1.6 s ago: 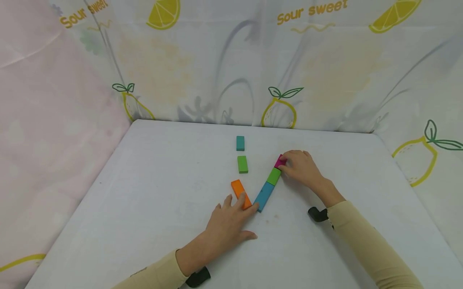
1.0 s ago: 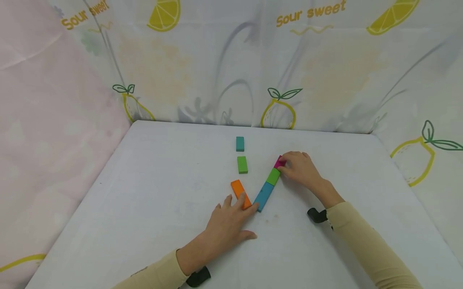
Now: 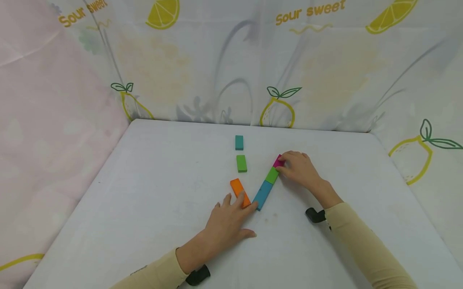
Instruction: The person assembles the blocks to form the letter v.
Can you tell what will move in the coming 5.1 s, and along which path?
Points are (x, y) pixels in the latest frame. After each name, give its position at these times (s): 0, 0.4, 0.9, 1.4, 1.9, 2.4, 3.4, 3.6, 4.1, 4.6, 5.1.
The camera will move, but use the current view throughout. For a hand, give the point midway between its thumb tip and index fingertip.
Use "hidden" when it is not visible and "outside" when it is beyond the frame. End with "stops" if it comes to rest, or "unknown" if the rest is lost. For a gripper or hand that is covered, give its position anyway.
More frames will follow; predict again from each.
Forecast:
left hand: (253, 220) (253, 220) (253, 219) (250, 216) (248, 215) (248, 208) (238, 182) (237, 180) (235, 173) (236, 169) (239, 166)

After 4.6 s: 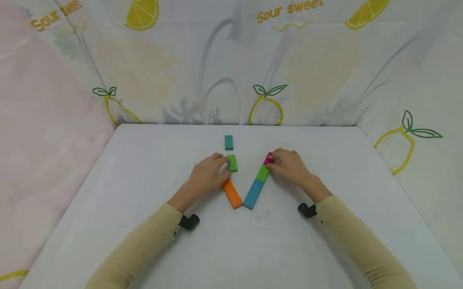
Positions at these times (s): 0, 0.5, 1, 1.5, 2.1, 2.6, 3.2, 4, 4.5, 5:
green block: (232, 163) (232, 163) (232, 163) (232, 163) (232, 164) (232, 164) (229, 163) (222, 163) (221, 164) (219, 167)

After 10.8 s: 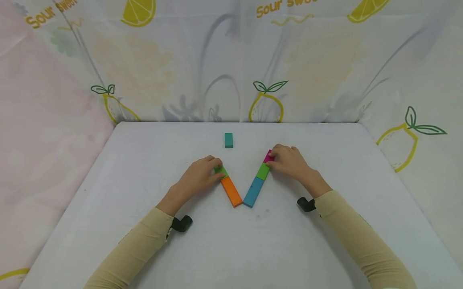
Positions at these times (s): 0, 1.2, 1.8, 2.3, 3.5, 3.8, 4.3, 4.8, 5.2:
left hand: (218, 173) (219, 173) (219, 173) (219, 168) (220, 154) (220, 149) (223, 145) (225, 143) (226, 143)

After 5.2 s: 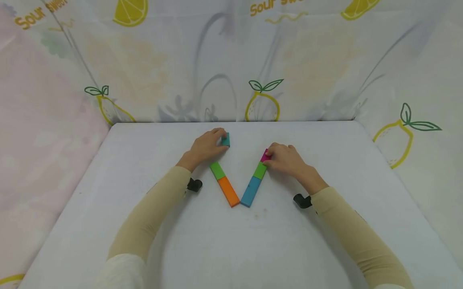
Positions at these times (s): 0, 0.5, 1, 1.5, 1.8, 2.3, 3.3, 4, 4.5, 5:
small teal block: (226, 140) (226, 140) (225, 140) (226, 141) (226, 142) (222, 142) (215, 143) (210, 146) (209, 150) (209, 154)
left hand: (222, 143) (223, 143) (223, 144) (223, 144) (223, 144) (220, 145) (212, 146) (207, 150) (206, 154) (206, 157)

